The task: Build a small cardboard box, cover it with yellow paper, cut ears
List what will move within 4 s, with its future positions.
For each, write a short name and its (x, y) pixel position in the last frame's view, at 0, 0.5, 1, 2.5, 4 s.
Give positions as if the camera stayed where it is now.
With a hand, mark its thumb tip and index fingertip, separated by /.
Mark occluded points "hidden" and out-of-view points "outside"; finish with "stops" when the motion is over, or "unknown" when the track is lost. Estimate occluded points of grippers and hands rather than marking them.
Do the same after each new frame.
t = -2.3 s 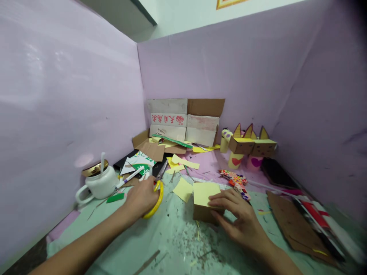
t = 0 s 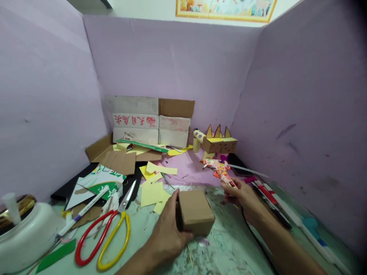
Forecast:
small cardboard box: (195, 212) (184, 200) (176, 193) (186, 203) (184, 202)
colorful patterned hot glue gun: (219, 169) (232, 182) (214, 211) (217, 208) (223, 197)
left hand: (194, 235)/(181, 190) (185, 220)/(172, 182) (178, 205)/(163, 181) (176, 218)/(180, 190) (175, 214)/(173, 186)
right hand: (217, 184)/(224, 185) (230, 200)/(230, 206) (215, 234)/(210, 229) (213, 227)/(212, 225) (217, 213)/(226, 219)

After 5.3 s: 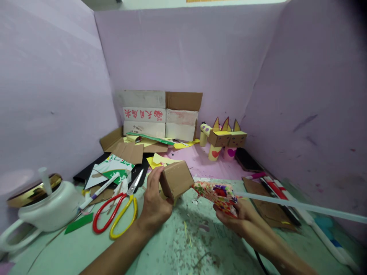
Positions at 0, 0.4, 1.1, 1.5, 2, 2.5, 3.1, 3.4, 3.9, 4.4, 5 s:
small cardboard box: (177, 180) (178, 180) (181, 181) (177, 179) (177, 179) (177, 179) (181, 181) (181, 182) (186, 189) (196, 206) (196, 214)
yellow paper square: (149, 179) (149, 179) (149, 179) (149, 179) (149, 179) (149, 179) (149, 179) (149, 179) (149, 179) (149, 179) (156, 177)
colorful patterned hot glue gun: (218, 196) (213, 200) (209, 207) (218, 195) (215, 197) (213, 200) (210, 206) (220, 193) (233, 179) (202, 166) (200, 170)
left hand: (172, 193)/(164, 167) (174, 191)/(166, 167) (175, 192)/(167, 169) (174, 192)/(163, 167) (174, 191)/(162, 167) (174, 192)/(164, 167) (175, 194)/(169, 169) (177, 195)/(170, 169) (184, 207)/(175, 173) (177, 220)/(184, 186) (152, 183)/(148, 173)
right hand: (215, 211)/(218, 214) (211, 217)/(211, 219) (208, 225)/(201, 220) (214, 211)/(205, 198) (211, 212)/(207, 207) (209, 215)/(204, 213) (205, 222)/(200, 218) (215, 211)/(212, 207) (225, 193)/(224, 192) (199, 171)/(202, 173) (214, 174)/(213, 170)

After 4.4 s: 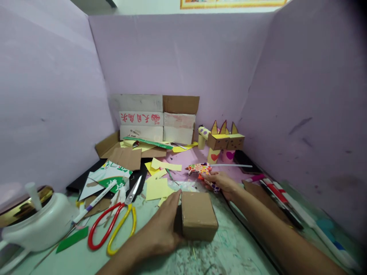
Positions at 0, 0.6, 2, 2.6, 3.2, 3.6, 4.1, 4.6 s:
small cardboard box: (198, 215) (198, 224) stops
yellow paper square: (157, 189) (156, 186) (199, 201) (200, 203) (198, 203) (198, 205) (198, 206) (198, 208)
left hand: (179, 231)/(185, 193) (151, 191)/(146, 180) (190, 195)/(178, 203) (186, 193)/(177, 202) (184, 199)/(179, 204) (183, 201)/(180, 207) (182, 203)/(179, 208) (183, 195)/(174, 207)
right hand: (199, 176)/(203, 178) (215, 179)/(213, 174) (214, 198)/(218, 203) (212, 196)/(218, 204) (212, 198)/(219, 205) (210, 200)/(217, 206) (211, 202)/(220, 208) (209, 200)/(224, 207)

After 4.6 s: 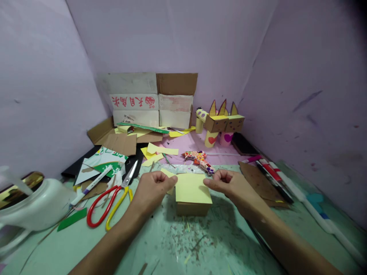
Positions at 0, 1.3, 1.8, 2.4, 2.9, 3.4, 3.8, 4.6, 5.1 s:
small cardboard box: (192, 205) (192, 205) (192, 205) (192, 205) (192, 205) (192, 205) (194, 197) (202, 201) (201, 202)
yellow paper square: (193, 188) (191, 187) (191, 187) (191, 187) (191, 187) (191, 187) (195, 193) (202, 209) (199, 208)
left hand: (177, 176)/(168, 188) (189, 220)/(188, 179) (187, 219)/(189, 182) (187, 220)/(189, 178) (188, 218)/(187, 179) (178, 188)/(170, 170) (189, 190)/(189, 193) (192, 201)/(183, 176) (192, 201)/(186, 178)
right hand: (203, 180)/(218, 186) (193, 225)/(180, 188) (195, 231)/(177, 196) (209, 221)/(200, 170) (208, 219)/(190, 200) (218, 177)/(214, 164) (203, 199)/(197, 178) (210, 203)/(205, 174) (214, 189)/(205, 170)

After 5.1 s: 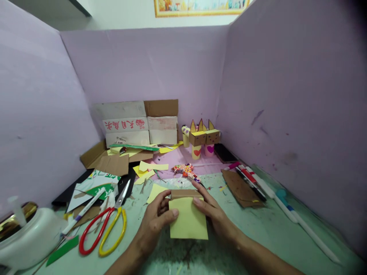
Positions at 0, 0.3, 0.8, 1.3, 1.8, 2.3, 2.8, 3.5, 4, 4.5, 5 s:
red and yellow handled scissors: (112, 213) (112, 213) (112, 213) (112, 213) (112, 213) (112, 213) (112, 213) (112, 213) (118, 212) (111, 208) (120, 205)
small cardboard box: (188, 211) (183, 204) (172, 195) (175, 194) (184, 202) (186, 201) (188, 208) (187, 208) (197, 192) (200, 188) (202, 182)
yellow paper square: (188, 218) (184, 205) (157, 186) (164, 182) (185, 198) (188, 209) (192, 219) (190, 215) (204, 191) (207, 188) (206, 188)
left hand: (178, 210)/(174, 191) (181, 211)/(178, 189) (161, 197)/(172, 195) (165, 188)/(174, 190) (187, 206)/(166, 184) (180, 207)/(168, 186) (183, 211)/(172, 188) (179, 203)/(174, 188) (117, 216)/(119, 200) (109, 211)/(107, 199) (134, 189)/(130, 183)
right hand: (194, 196)/(191, 181) (198, 193)/(190, 177) (207, 188)/(190, 178) (200, 187)/(188, 182) (190, 209)/(182, 190) (190, 205)/(183, 190) (187, 204)/(185, 191) (188, 208)/(183, 189) (201, 185)/(198, 176) (207, 180)/(201, 173) (214, 183)/(205, 168)

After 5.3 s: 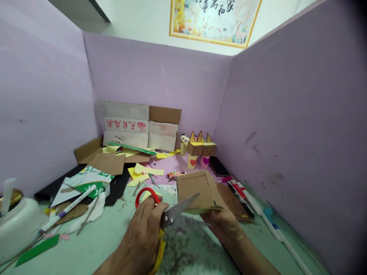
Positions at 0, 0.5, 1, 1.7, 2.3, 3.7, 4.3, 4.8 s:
red and yellow handled scissors: (163, 220) (163, 217) (163, 217) (141, 202) (157, 212) (145, 208) (149, 210) (149, 210)
small cardboard box: (198, 192) (193, 192) (192, 193) (187, 198) (181, 227) (180, 207) (180, 209) (198, 194)
yellow paper square: (202, 210) (199, 210) (196, 207) (194, 203) (183, 235) (182, 212) (182, 214) (203, 191)
left hand: (158, 224)/(167, 205) (154, 218)/(165, 202) (156, 220)/(165, 204) (150, 199)/(149, 196) (176, 231)/(167, 208) (170, 208)/(151, 198) (174, 208)/(154, 201) (158, 207)/(159, 201)
right hand: (209, 215)/(201, 181) (202, 212)/(196, 181) (198, 208)/(195, 179) (196, 199)/(188, 183) (184, 225)/(179, 194) (185, 207)/(187, 188) (192, 202)/(188, 189) (204, 187)/(198, 179)

